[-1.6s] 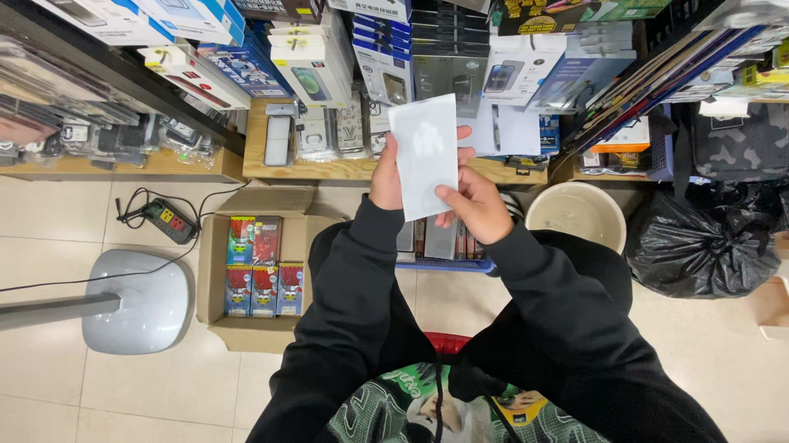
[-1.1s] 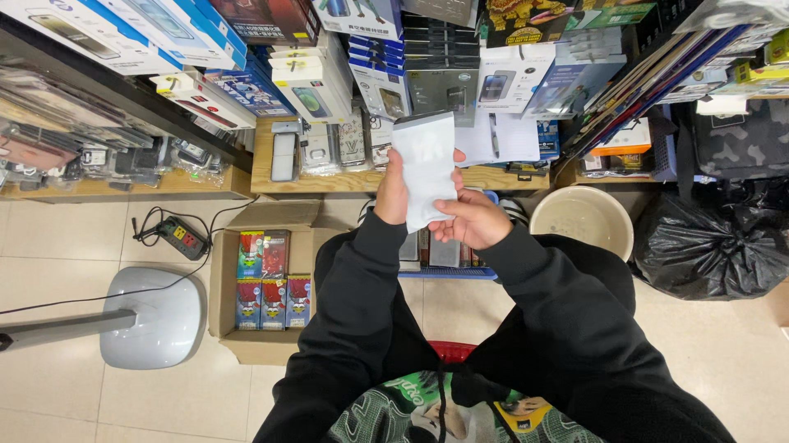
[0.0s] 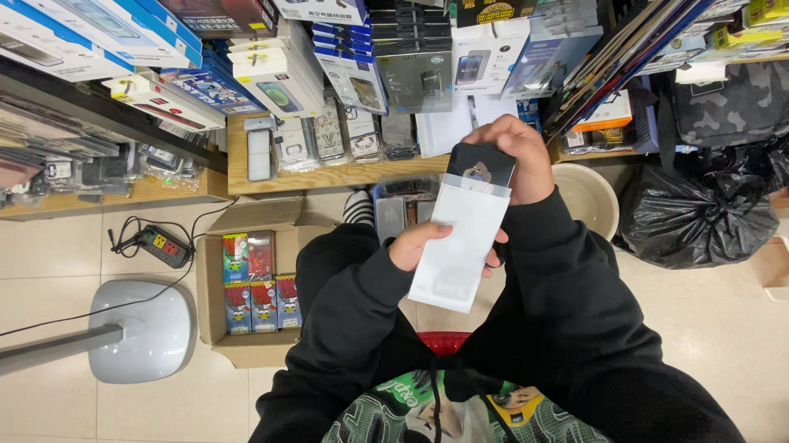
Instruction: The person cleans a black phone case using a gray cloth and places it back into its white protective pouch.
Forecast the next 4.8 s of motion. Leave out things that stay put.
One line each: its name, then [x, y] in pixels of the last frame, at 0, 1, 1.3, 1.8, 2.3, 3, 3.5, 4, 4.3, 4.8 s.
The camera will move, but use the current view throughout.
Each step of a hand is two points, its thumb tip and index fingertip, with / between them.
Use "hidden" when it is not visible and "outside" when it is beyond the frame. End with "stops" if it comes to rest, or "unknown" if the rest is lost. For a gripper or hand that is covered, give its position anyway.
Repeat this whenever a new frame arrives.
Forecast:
white protective pouch: [459, 244] [455, 249] [443, 275] [395, 199] [378, 189] [388, 194] [361, 182] [398, 195] [393, 196] [356, 176]
black phone case (glass shield with gorilla print): [478, 172] [473, 167] [443, 205] [421, 195] [400, 176] [414, 192] [382, 166] [422, 192] [417, 192] [379, 161]
left hand: [455, 219]/[502, 221] [433, 189]/[497, 198] [408, 169]/[483, 187] [389, 160]/[450, 165] [360, 140]/[414, 136] [383, 162]/[427, 152] [350, 139]/[396, 128] [385, 161]/[415, 154] [403, 165]/[423, 147] [339, 134]/[389, 121]
right hand: [503, 144]/[488, 141] [541, 105]/[481, 99] [479, 133]/[420, 138] [454, 175]/[436, 126] [413, 221]/[389, 174] [426, 216]/[401, 172] [405, 248]/[380, 199] [426, 210]/[401, 160] [428, 197]/[417, 137] [385, 255]/[359, 217]

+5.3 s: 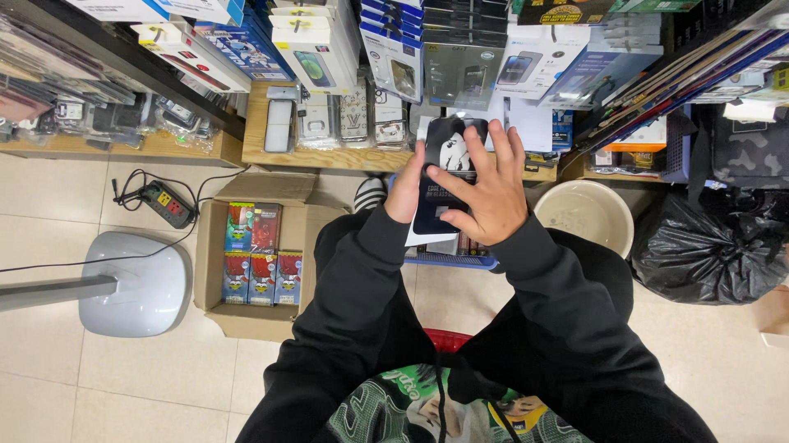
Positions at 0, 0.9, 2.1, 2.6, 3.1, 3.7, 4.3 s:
white protective pouch: [419, 197] [435, 205] [388, 171] [384, 188] [391, 196] [394, 193] [445, 202]
black phone case (glass shield with gorilla print): [445, 176] [461, 192] [408, 155] [395, 146] [404, 151] [406, 150] [461, 197]
left hand: [411, 134]/[451, 138] [431, 160]/[472, 150] [373, 117]/[431, 111] [351, 117]/[373, 87] [358, 119]/[402, 93] [364, 122]/[384, 92] [453, 172]/[465, 124]
right hand: [441, 220]/[426, 171] [472, 193]/[472, 132] [447, 235]/[434, 171] [438, 252]/[421, 196] [444, 251]/[424, 203] [435, 261]/[414, 214] [478, 214]/[451, 168]

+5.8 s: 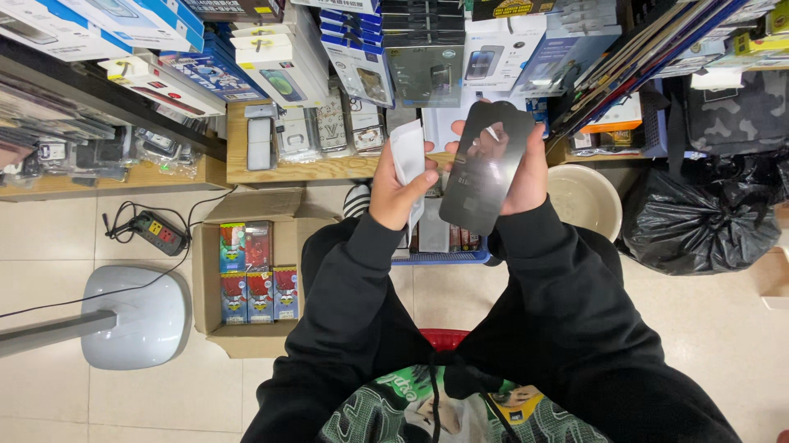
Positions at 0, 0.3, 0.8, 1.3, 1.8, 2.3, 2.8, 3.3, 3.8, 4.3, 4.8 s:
white protective pouch: [409, 166] [414, 167] [422, 168] [421, 168] [440, 176] [411, 197] [405, 195] [381, 179] [376, 168] [375, 182] [394, 187]
black phone case (glass shield with gorilla print): [486, 167] [477, 175] [471, 175] [472, 173] [452, 158] [437, 190] [410, 182] [397, 167] [394, 158] [390, 170] [409, 173]
gray cloth: hidden hidden hidden hidden hidden hidden [479, 203] [486, 205] [486, 178] [451, 129] [456, 167]
left hand: [439, 175]/[416, 131] [442, 177]/[423, 140] [449, 182]/[430, 140] [446, 183]/[428, 138] [458, 180]/[446, 134] [409, 154]/[461, 161] [372, 152]/[431, 143] [349, 145]/[426, 141] [352, 138]/[415, 129] [356, 145]/[402, 130] [371, 146]/[419, 135]
right hand: [538, 129]/[475, 108] [527, 129]/[466, 115] [517, 128]/[457, 116] [516, 132]/[463, 112] [451, 160]/[467, 114] [491, 143]/[469, 124] [551, 103]/[522, 106] [495, 210]/[505, 217] [492, 194]/[511, 188] [469, 136]/[515, 83] [447, 154]/[449, 132]

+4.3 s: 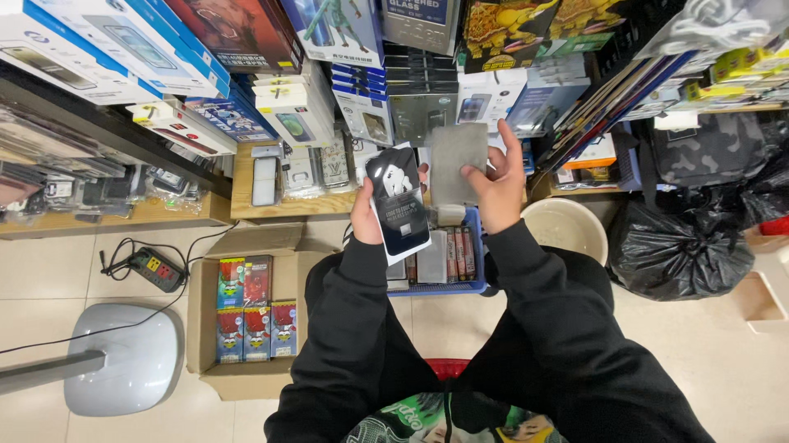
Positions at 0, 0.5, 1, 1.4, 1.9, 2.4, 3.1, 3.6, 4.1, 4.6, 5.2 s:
white protective pouch: [385, 212] [401, 216] [409, 217] [423, 230] [387, 214] [426, 231] [415, 233] [371, 208] [407, 224] [427, 262] [375, 185]
black phone case (glass shield with gorilla print): [398, 201] [415, 203] [427, 206] [437, 219] [400, 198] [441, 217] [436, 218] [389, 191] [413, 204] [436, 241] [403, 185]
gray cloth: [457, 162] [462, 194] [486, 198] [470, 186] [441, 235] [473, 192] [446, 211] [412, 253] [494, 180] [452, 183] [419, 215]
left hand: [368, 179]/[409, 166] [381, 179]/[423, 170] [402, 181]/[440, 172] [419, 191]/[434, 178] [371, 174]/[408, 160] [430, 184]/[421, 189] [412, 193]/[437, 186] [358, 170]/[397, 156] [379, 173]/[428, 169] [423, 196]/[443, 187] [372, 176]/[415, 159]
right hand: [467, 171]/[505, 126] [449, 186]/[450, 167] [489, 177]/[485, 170] [467, 167]/[479, 174] [435, 219]/[456, 228] [473, 170]/[481, 179] [436, 200]/[444, 194] [415, 244]/[411, 241] [512, 164]/[509, 163] [448, 204]/[434, 186] [410, 247]/[393, 231]

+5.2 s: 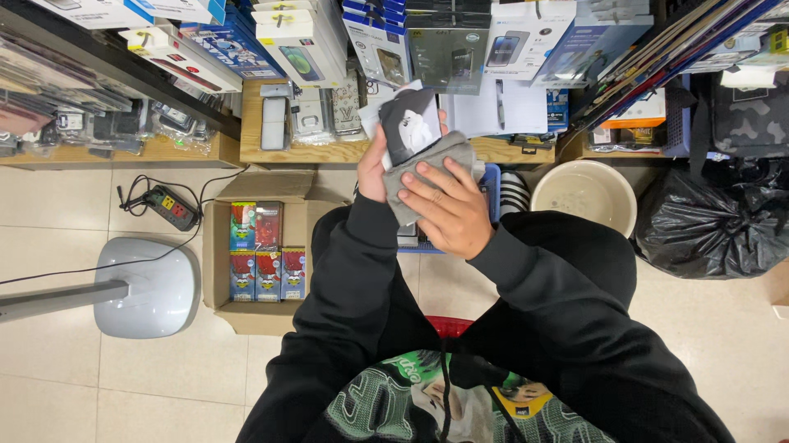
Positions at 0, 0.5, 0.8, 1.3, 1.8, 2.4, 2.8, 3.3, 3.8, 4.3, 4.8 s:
white protective pouch: [382, 135] [361, 146] [365, 155] [400, 174] [427, 181] [427, 183] [430, 190] [400, 138] [365, 144] [378, 154] [391, 167]
black phone case (glass shield with gorilla print): [414, 138] [383, 134] [385, 137] [419, 152] [453, 169] [452, 177] [449, 191] [433, 149] [390, 134] [402, 141] [414, 154]
gray cloth: [427, 175] [414, 207] [453, 211] [521, 143] [533, 118] [476, 130] [476, 136] [445, 170] [419, 207] [502, 160] [523, 165]
left hand: [379, 126]/[429, 108] [344, 109]/[394, 89] [345, 113]/[394, 85] [383, 121]/[436, 109] [431, 136]/[469, 127] [432, 144]/[461, 129] [433, 146]/[457, 137] [404, 131]/[447, 122] [353, 108]/[404, 89] [365, 113]/[416, 90] [378, 117]/[436, 114]
right hand: [416, 209]/[398, 190] [413, 237]/[394, 224] [467, 192]/[457, 178] [550, 117]/[548, 103] [549, 115]/[548, 109] [489, 149]/[468, 125] [466, 159]/[452, 133] [433, 194]/[412, 179] [419, 226]/[396, 222] [523, 136]/[505, 121] [545, 119]/[525, 154]

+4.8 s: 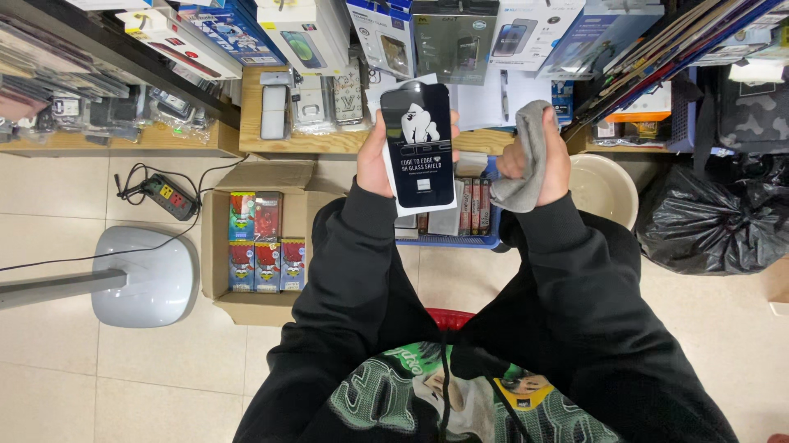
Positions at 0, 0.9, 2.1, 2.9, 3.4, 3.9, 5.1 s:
white protective pouch: [394, 158] [406, 163] [382, 140] [400, 160] [416, 163] [423, 166] [450, 165]
black phone case (glass shield with gorilla print): [418, 144] [432, 149] [401, 131] [418, 148] [446, 155] [455, 157] [511, 143]
gray cloth: [528, 158] [536, 136] [493, 188] [491, 188] [487, 186] hidden hidden
left hand: [382, 106]/[441, 104] [396, 109]/[452, 111] [354, 104]/[431, 100] [384, 111]/[440, 108] [415, 112]/[472, 121] [422, 119]/[480, 124] [438, 126]/[454, 139]
right hand: [551, 111]/[530, 146] [544, 107]/[544, 100] [504, 189]/[510, 197] [483, 93]/[472, 109] [513, 102]/[495, 91] [493, 115]/[470, 95] [563, 134]/[500, 76]

